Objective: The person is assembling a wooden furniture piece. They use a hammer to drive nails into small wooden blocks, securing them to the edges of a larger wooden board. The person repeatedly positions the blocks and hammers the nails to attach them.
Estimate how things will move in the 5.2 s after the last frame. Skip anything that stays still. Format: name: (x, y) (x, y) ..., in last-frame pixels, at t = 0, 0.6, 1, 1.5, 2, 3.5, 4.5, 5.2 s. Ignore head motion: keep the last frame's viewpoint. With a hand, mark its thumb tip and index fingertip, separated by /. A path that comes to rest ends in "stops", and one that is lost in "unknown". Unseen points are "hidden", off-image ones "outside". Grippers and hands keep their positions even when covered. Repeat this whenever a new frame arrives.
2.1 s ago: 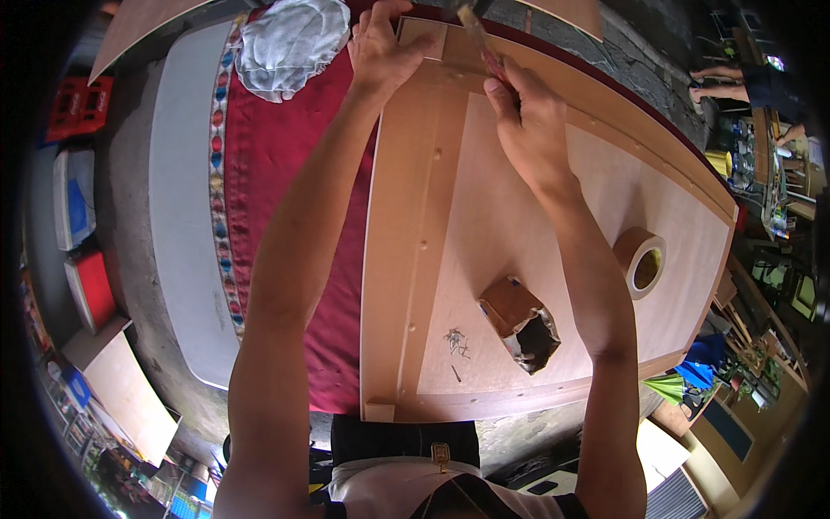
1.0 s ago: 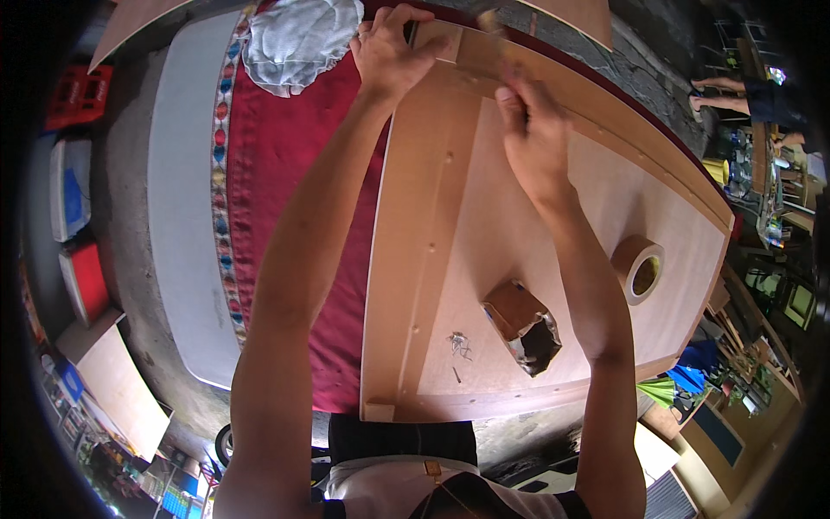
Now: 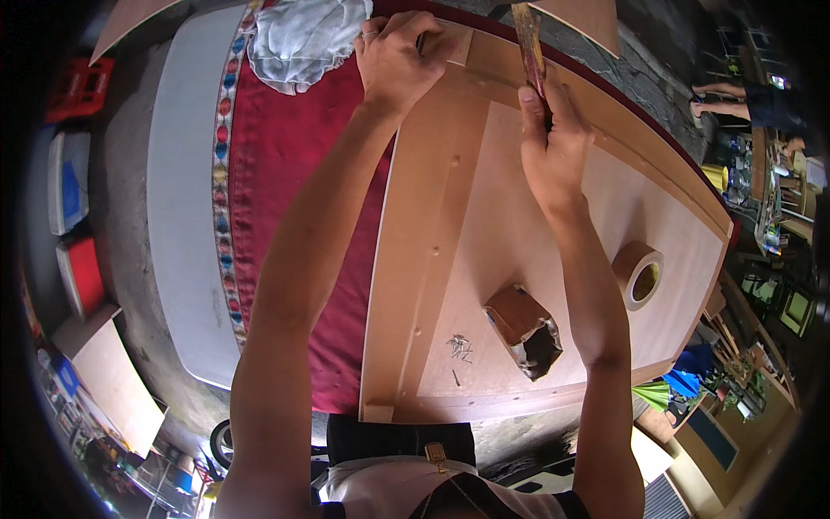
hammer with worn wooden handle: (530, 52) (504, 63) (534, 52) (521, 48) (523, 58) (543, 356) (573, 378) (560, 369)
small metal nail: hidden hidden hidden hidden hidden hidden (462, 333) (460, 363)
left hand: (448, 42)/(438, 35) (438, 40)/(436, 35) (438, 41)/(439, 34) (440, 41)/(438, 35) (434, 36)/(433, 31) (445, 329)/(453, 329) (446, 342)/(456, 331) (450, 332)/(460, 333)
right hand: (517, 90)/(524, 67) (518, 94)/(525, 71) (521, 90)/(525, 68) (515, 86)/(518, 68) (534, 96)/(536, 80) (531, 371)/(538, 358) (537, 384)/(549, 382) (530, 379)/(542, 376)

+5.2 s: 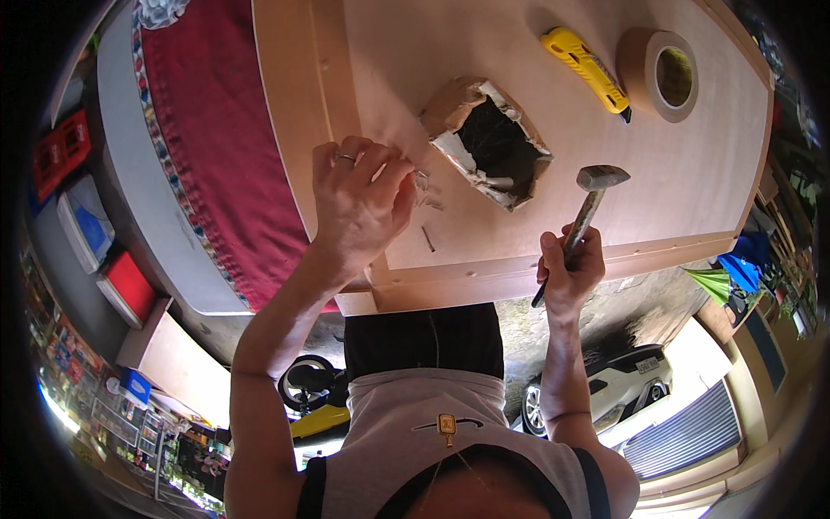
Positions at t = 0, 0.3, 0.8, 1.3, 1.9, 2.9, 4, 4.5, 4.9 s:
hammer with worn wooden handle: (585, 218) (598, 232) (441, 199) (354, 40) outside outside outside outside outside
small metal nail: (396, 203) (390, 222) (380, 260) (287, 141) outside outside stops
left hand: (402, 174)/(408, 169) (402, 188)/(403, 179) (367, 269)/(364, 251) (299, 154)/(280, 128) outside outside stops
right hand: (543, 234)/(562, 230) (541, 251)/(567, 247) (395, 266)/(419, 235) (285, 127)/(332, 92) (311, 57)/(349, 11) outside outside outside outside

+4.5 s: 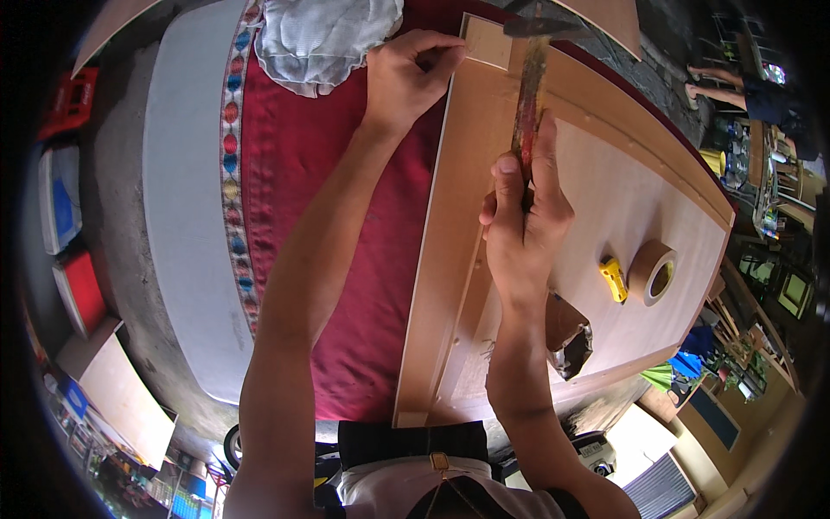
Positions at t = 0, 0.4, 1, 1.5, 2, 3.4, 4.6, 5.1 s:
hammer with worn wooden handle: (528, 101) (496, 100) (513, 100) (485, 100) (510, 103) (493, 86) (610, 335) (580, 330)
left hand: (457, 50)/(455, 41) (457, 49)/(456, 41) (457, 50)/(457, 42) (452, 48)/(454, 40) (452, 50)/(454, 44) (451, 50)/(450, 44) (466, 229)/(465, 212) (460, 355)/(471, 351)
right hand: (498, 162)/(531, 117) (492, 154)/(522, 110) (497, 158)/(531, 116) (491, 157)/(524, 111) (497, 162)/(531, 118) (488, 151)/(515, 105) (586, 363)/(607, 345) (565, 359)/(586, 346)

